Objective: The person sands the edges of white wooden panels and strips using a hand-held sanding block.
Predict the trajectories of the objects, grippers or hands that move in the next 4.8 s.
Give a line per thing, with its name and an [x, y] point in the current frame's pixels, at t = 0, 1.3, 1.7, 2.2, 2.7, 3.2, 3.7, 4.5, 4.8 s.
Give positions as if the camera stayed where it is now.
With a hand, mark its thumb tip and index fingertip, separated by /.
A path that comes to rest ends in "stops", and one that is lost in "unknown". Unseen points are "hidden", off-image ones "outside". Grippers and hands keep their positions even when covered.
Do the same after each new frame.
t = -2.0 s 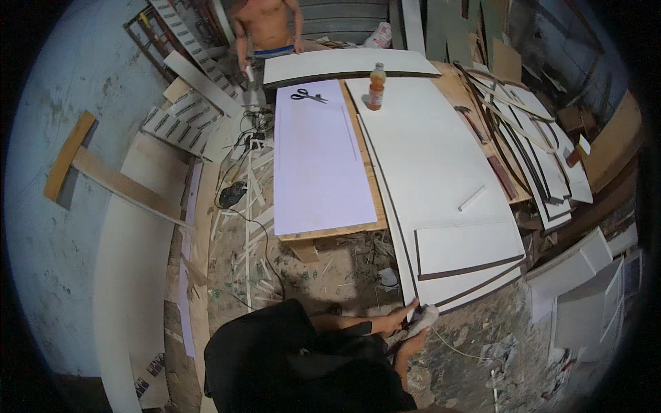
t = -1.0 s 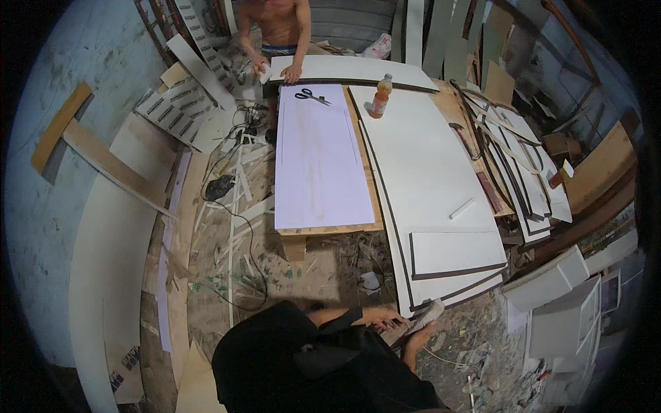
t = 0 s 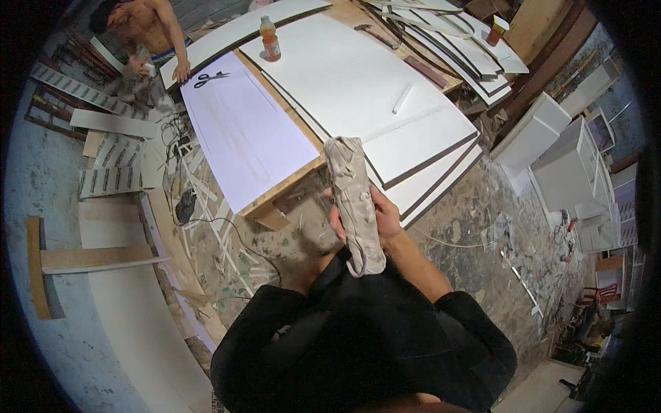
cloth-wrapped block: [354, 204] [335, 202] [338, 200] [337, 205] [351, 199] [353, 190] [370, 194] [335, 218] [320, 214]
left hand: [356, 232]/[359, 233] [356, 230]/[359, 229] [359, 228]/[361, 226] [369, 228]/[371, 227] [363, 224]/[364, 222] [356, 225]/[358, 222] [360, 236]/[361, 233] [312, 182]/[310, 164] [294, 179]/[293, 169]
right hand: [374, 181]/[326, 191] [328, 213]/[329, 182] [331, 210]/[330, 182] [331, 204]/[329, 187] [356, 193]/[349, 177] [344, 212]/[373, 176] [365, 192]/[374, 176] [330, 207]/[326, 198] [320, 225]/[313, 211]

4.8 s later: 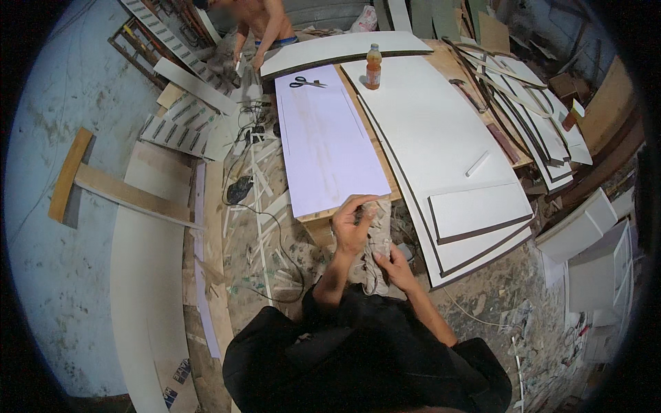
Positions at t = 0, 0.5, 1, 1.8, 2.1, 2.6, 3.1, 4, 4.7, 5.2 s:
cloth-wrapped block: [377, 246] [353, 238] [355, 252] [378, 153] stops
left hand: [373, 207]/[374, 198] [325, 204]/[327, 200] [338, 232]/[330, 222] [314, 273]/[310, 270] [325, 339]/[324, 348] [282, 282]/[283, 287] [278, 345]/[278, 352] [230, 264]/[231, 273] [204, 193]/[204, 195] [179, 148]/[179, 150]
right hand: [376, 255]/[373, 241] [363, 272]/[365, 258] [369, 277]/[375, 268] [389, 194]/[394, 188] [404, 257]/[403, 257] [376, 246]/[375, 248] [358, 263]/[362, 264] [295, 226]/[300, 226] [293, 183]/[298, 184] [234, 120]/[238, 120]

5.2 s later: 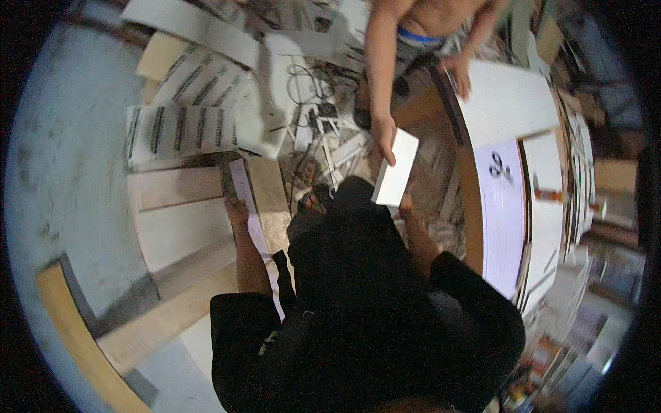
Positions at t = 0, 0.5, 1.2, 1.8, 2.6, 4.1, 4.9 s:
white sanding block: [396, 168] [431, 161] [462, 260] [491, 354] [482, 378] [510, 330] [497, 338]
left hand: [241, 198]/[233, 195] [262, 187]/[263, 185] [440, 271]/[476, 223] [471, 355]/[509, 338] [475, 380]/[492, 367] [503, 321]/[502, 320] [510, 317]/[506, 317]
right hand: [396, 191]/[390, 182] [422, 187]/[422, 182] [488, 261]/[474, 260] [490, 362]/[497, 354] [482, 381]/[483, 372] [512, 324]/[514, 321] [504, 334]/[501, 329]

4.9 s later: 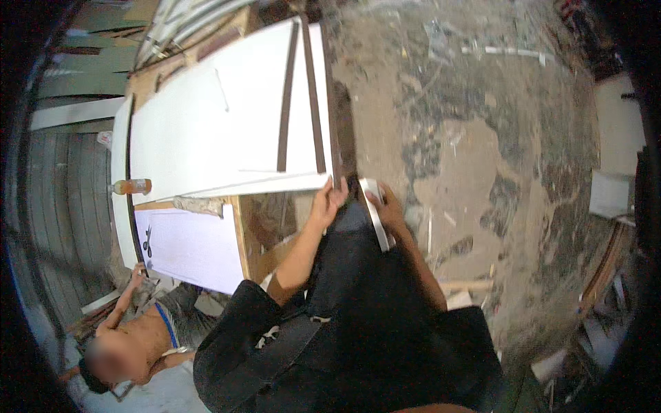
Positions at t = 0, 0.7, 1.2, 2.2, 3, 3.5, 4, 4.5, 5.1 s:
white sanding block: [376, 213] [435, 235] [416, 232] [525, 36] [348, 194] [342, 131] [347, 210] [356, 211] [392, 217]
left hand: [328, 178]/[338, 177] [335, 173]/[343, 170] [333, 173]/[340, 172] [333, 172]/[338, 172] [327, 187]/[326, 186] [327, 194]/[327, 191] [323, 194]/[323, 186] [331, 189]/[333, 186] [331, 178]/[338, 173]
right hand: [368, 194]/[375, 183] [433, 208]/[444, 205] [408, 216]/[422, 205] [519, 16]/[550, 29] [339, 192]/[351, 169] [333, 116]/[346, 111] [335, 203]/[348, 186] [340, 197]/[355, 180] [384, 197]/[398, 185]

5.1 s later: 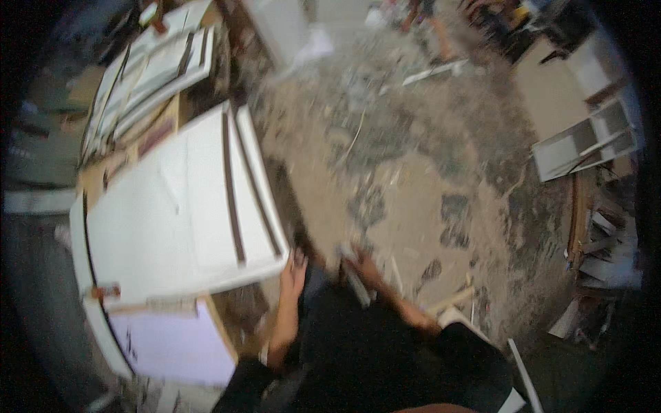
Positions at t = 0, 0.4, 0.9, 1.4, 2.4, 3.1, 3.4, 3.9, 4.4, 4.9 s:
white sanding block: [355, 275] [320, 263] [299, 238] [297, 238] [273, 179] [271, 170] [263, 154] [266, 124] [265, 131] [306, 258]
left hand: [289, 254]/[293, 247] [290, 258]/[292, 253] [301, 275]/[301, 268] [288, 265]/[291, 261] [296, 282]/[296, 279] [303, 291]/[306, 292] [301, 268]/[303, 271] [304, 270]/[309, 273] [304, 272]/[310, 272] [294, 262]/[294, 256]
right hand: [343, 259]/[352, 244] [308, 253]/[319, 235] [288, 230]/[301, 212] [285, 224]/[295, 212] [263, 170]/[280, 157] [260, 164]/[275, 148] [255, 151]/[268, 130] [255, 118]/[267, 113] [251, 120]/[267, 113] [292, 243]/[300, 224]

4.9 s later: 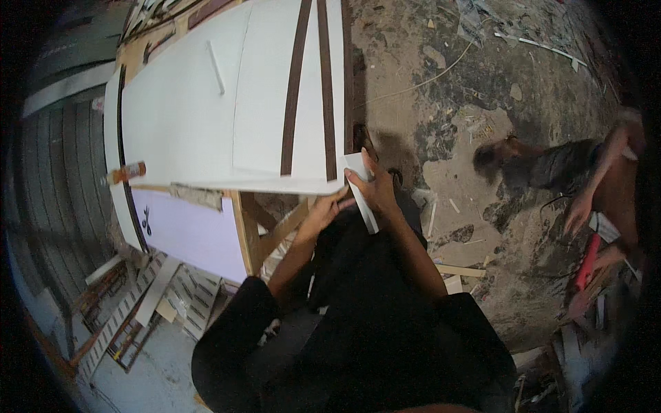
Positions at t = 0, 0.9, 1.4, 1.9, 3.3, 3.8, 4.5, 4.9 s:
white sanding block: [360, 190] [370, 152] [372, 134] [362, 5] outside outside [380, 189] [372, 196]
large white panel with dark edging: [207, 108] [207, 108] [207, 108] [208, 102] [219, 105] [234, 92] stops
left hand: [346, 186]/[348, 177] [285, 180]/[297, 177] [316, 181]/[310, 171] [321, 175]/[308, 186] [356, 182]/[343, 186] [355, 187]/[331, 198] [326, 198]/[345, 193] [351, 196]/[358, 196]
right hand: [352, 169]/[369, 147] [378, 114]/[351, 123] [369, 95]/[353, 114] outside outside outside [369, 174]/[388, 146] [361, 184]/[384, 154]

